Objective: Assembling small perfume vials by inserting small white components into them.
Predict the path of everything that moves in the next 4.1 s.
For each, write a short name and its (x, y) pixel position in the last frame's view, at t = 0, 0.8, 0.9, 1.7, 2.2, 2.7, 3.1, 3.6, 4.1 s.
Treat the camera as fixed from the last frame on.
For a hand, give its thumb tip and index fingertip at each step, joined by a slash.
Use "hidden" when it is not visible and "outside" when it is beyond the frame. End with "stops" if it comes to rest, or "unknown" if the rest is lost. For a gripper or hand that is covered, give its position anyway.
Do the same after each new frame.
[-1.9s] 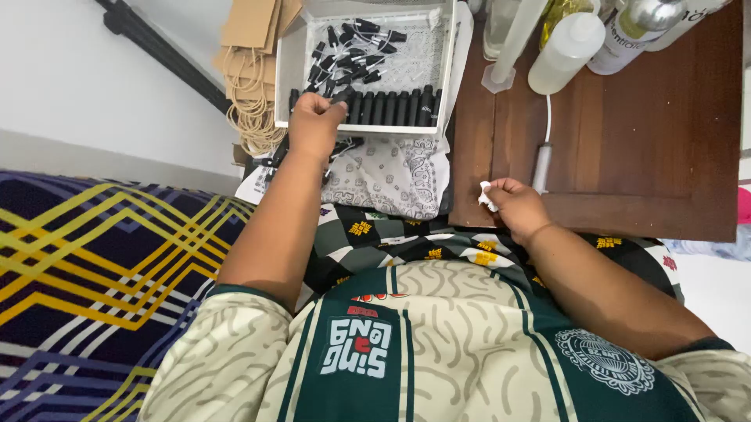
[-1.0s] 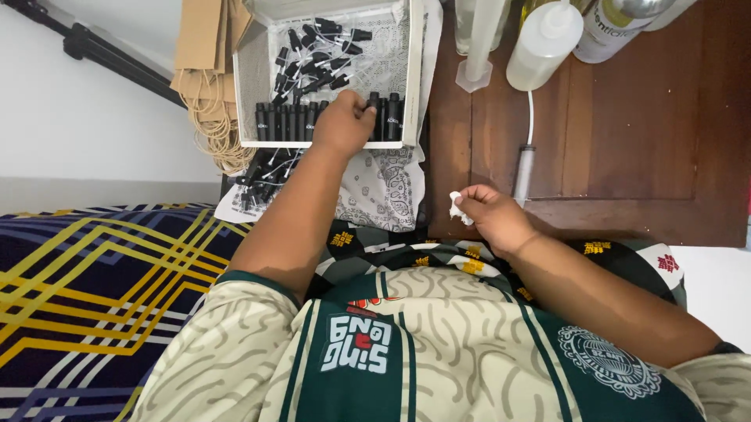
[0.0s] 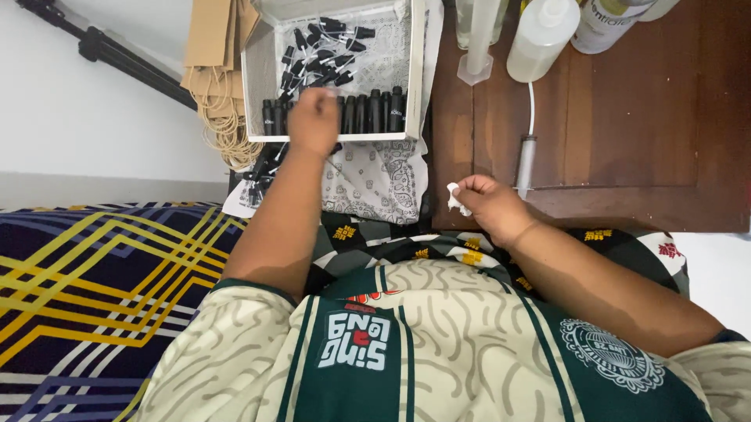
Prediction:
crumpled white tissue: (456, 198) (478, 207) (476, 216) (472, 239) (445, 261) (465, 257) (482, 236) (490, 222) (474, 252)
black spray pump with dip tube: hidden hidden hidden (359, 214) (440, 254) (455, 260) (458, 255) (451, 263) (421, 247)
left hand: (334, 98)/(334, 100) (314, 187)/(309, 181) (314, 184)/(310, 178) (349, 218)/(370, 206) (432, 250)/(443, 249) (452, 262)/(456, 256) (452, 258)/(458, 252) (447, 265)/(453, 260) (419, 238)/(425, 235)
right hand: (456, 193)/(456, 192) (479, 200)/(481, 199) (478, 211)/(480, 208) (475, 239)/(477, 231) (450, 263)/(447, 250) (468, 259)/(463, 250) (486, 241)/(481, 231) (492, 225)/(491, 216) (479, 248)/(460, 238)

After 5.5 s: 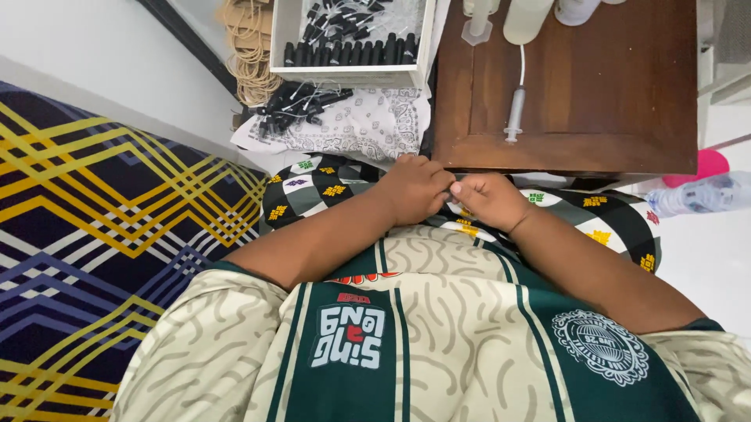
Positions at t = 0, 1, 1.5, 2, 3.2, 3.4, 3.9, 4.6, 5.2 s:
crumpled white tissue: (454, 206) (525, 161) hidden hidden hidden (558, 139) (541, 137) (443, 175) (447, 176)
black spray pump with dip tube: hidden (394, 172) (369, 110) (325, 113) (297, 122) (300, 121) (315, 116) (430, 159) (421, 151)
left hand: (447, 197)/(447, 181) (395, 171)/(394, 190) (374, 120)/(379, 112) (306, 98)/(332, 109) (287, 112)/(301, 121) (290, 111)/(303, 118) (293, 103)/(321, 112) (436, 169)/(435, 154) (424, 156)/(427, 143)
right hand: (449, 184)/(452, 199) (515, 162)/(512, 153) (533, 138)/(546, 143) (529, 136)/(553, 140) (568, 115)/(563, 144) (571, 120)/(560, 132) (555, 135)/(542, 119) (445, 173)/(441, 157) (447, 186)/(441, 186)

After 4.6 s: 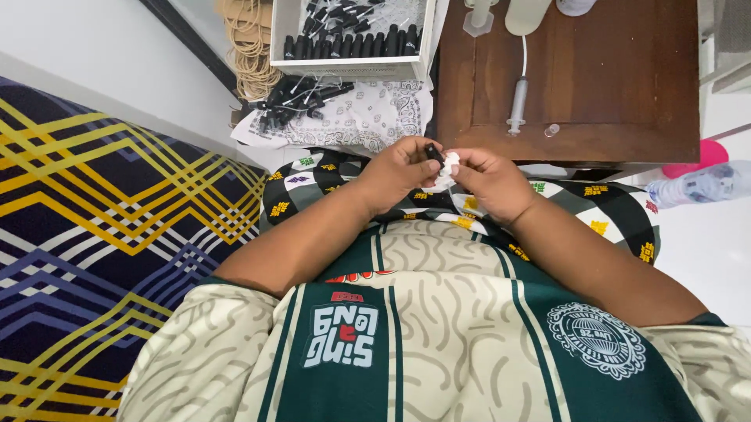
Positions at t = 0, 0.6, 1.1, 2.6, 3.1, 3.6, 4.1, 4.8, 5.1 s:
crumpled white tissue: (447, 170) (451, 171) (453, 183) (564, 138) (563, 127) (482, 156) (487, 166) (465, 178) (462, 178)
black spray pump with dip tube: (434, 154) (425, 146) (392, 119) (345, 12) outside hidden hidden hidden hidden
small clear plastic cap: (552, 130) (552, 130) (552, 130) (551, 130) (547, 119) (461, 143) (438, 153) (451, 177) (453, 181)
left hand: (440, 163)/(439, 149) (427, 151)/(430, 138) (395, 125)/(396, 112) (348, 14)/(337, 15) (337, 1)/(324, 2) (463, 146)/(461, 137) (444, 154)/(449, 139) (455, 178)/(453, 165) (458, 184)/(458, 171)
right hand: (449, 168)/(445, 151) (451, 181)/(445, 181) (451, 192)/(446, 188) (544, 146)/(559, 123) (543, 124)/(554, 135) (462, 161)/(463, 143) (490, 168)/(483, 157) (461, 184)/(457, 167) (464, 177)/(467, 167)

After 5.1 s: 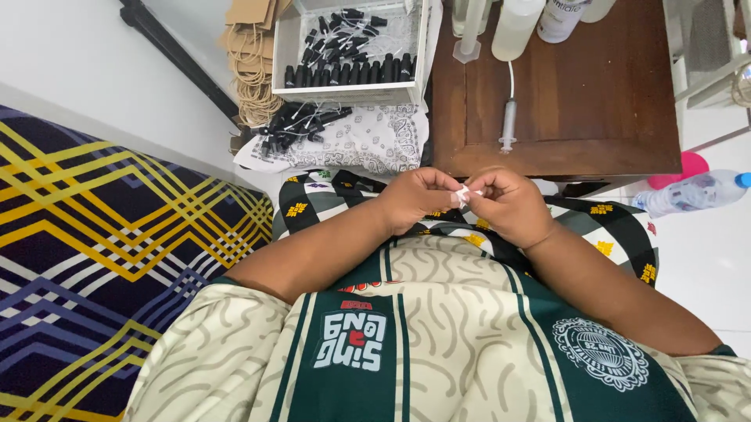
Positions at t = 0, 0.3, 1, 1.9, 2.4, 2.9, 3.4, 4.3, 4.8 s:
crumpled white tissue: (464, 195) (459, 193) (462, 196) (467, 195) (461, 192) (460, 186) (458, 185) (471, 160) (474, 169)
small clear plastic cap: (455, 197) (452, 194) (451, 196) (452, 195) (452, 194) (448, 180) hidden hidden hidden
left hand: (460, 200)/(458, 188) (456, 193)/(454, 183) (456, 203)/(456, 187) (459, 196)/(465, 187) (457, 195)/(456, 184) (451, 178)/(448, 186) (450, 177)/(449, 171) (288, 82)/(275, 75) (297, 147)/(291, 138)
right hand: (465, 193)/(467, 184) (463, 193)/(464, 189) (460, 200)/(462, 182) (472, 197)/(475, 194) (464, 198)/(472, 195) (469, 189)/(470, 181) (463, 182)/(463, 180) (475, 158)/(469, 150) (477, 164)/(467, 158)

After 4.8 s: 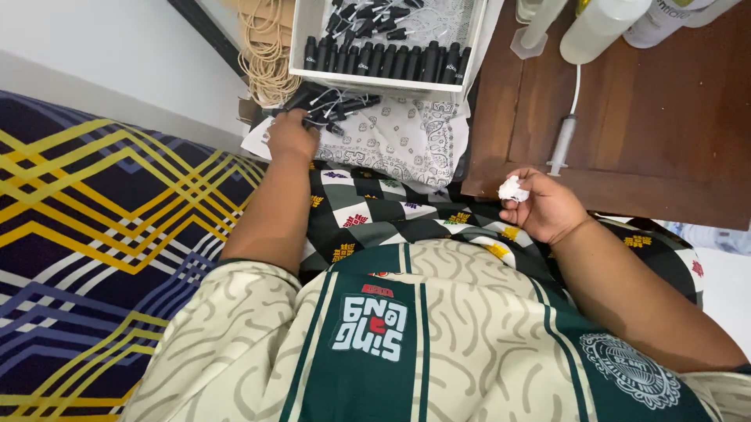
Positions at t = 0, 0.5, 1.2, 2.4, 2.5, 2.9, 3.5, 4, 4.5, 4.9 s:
crumpled white tissue: (513, 190) (525, 201) (521, 197) (496, 230) (500, 227) (560, 209) (592, 203) (524, 219) (508, 252) hidden
black spray pump with dip tube: hidden hidden (341, 118) (485, 225) (487, 227) (486, 246) (471, 239) (483, 255) (469, 225) (465, 228)
left hand: (313, 130)/(306, 117) (334, 127)/(340, 126) (340, 133)/(337, 127) (482, 224)/(484, 220) (483, 224)/(486, 218) (484, 245)/(494, 239) (469, 230)/(481, 222) (486, 255)/(492, 244) (460, 216)/(480, 205) (465, 217)/(467, 221)
right hand: (517, 186)/(507, 176) (529, 197)/(523, 187) (527, 196)/(527, 180) (498, 229)/(484, 220) (499, 223)/(489, 214) (562, 207)/(556, 195) (595, 201)/(589, 184) (529, 212)/(518, 206) (503, 225)/(489, 230) (475, 237)/(479, 254)

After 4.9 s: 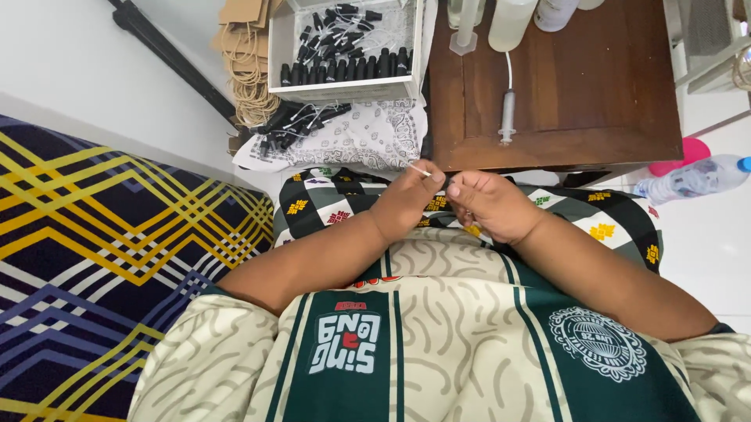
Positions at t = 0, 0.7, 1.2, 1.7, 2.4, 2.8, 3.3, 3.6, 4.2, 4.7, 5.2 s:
crumpled white tissue: hidden hidden hidden hidden (479, 186) (478, 182) (482, 188) (478, 178) (470, 165) stops
black spray pump with dip tube: (438, 183) (437, 202) (437, 209) (394, 160) (442, 172) (457, 171) (405, 150) (404, 154) (407, 156) (417, 161) (423, 173)
left hand: (436, 173)/(440, 181) (445, 180)/(447, 203) (445, 190)/(448, 206) (385, 146)/(389, 175) (434, 165)/(447, 183) (447, 175)/(443, 178) (396, 142)/(410, 140) (392, 147)/(413, 144) (396, 154)/(417, 148) (409, 165)/(428, 152) (417, 185)/(427, 155)
right hand: (447, 186)/(453, 202) (440, 201)/(455, 213) (437, 205)/(446, 218) (467, 176)/(473, 185) (442, 186)/(447, 163) (460, 178)/(460, 161) (452, 188)/(454, 164) (474, 184)/(472, 163) (466, 175)/(461, 161) (477, 167)/(472, 148) (467, 171)/(468, 150)

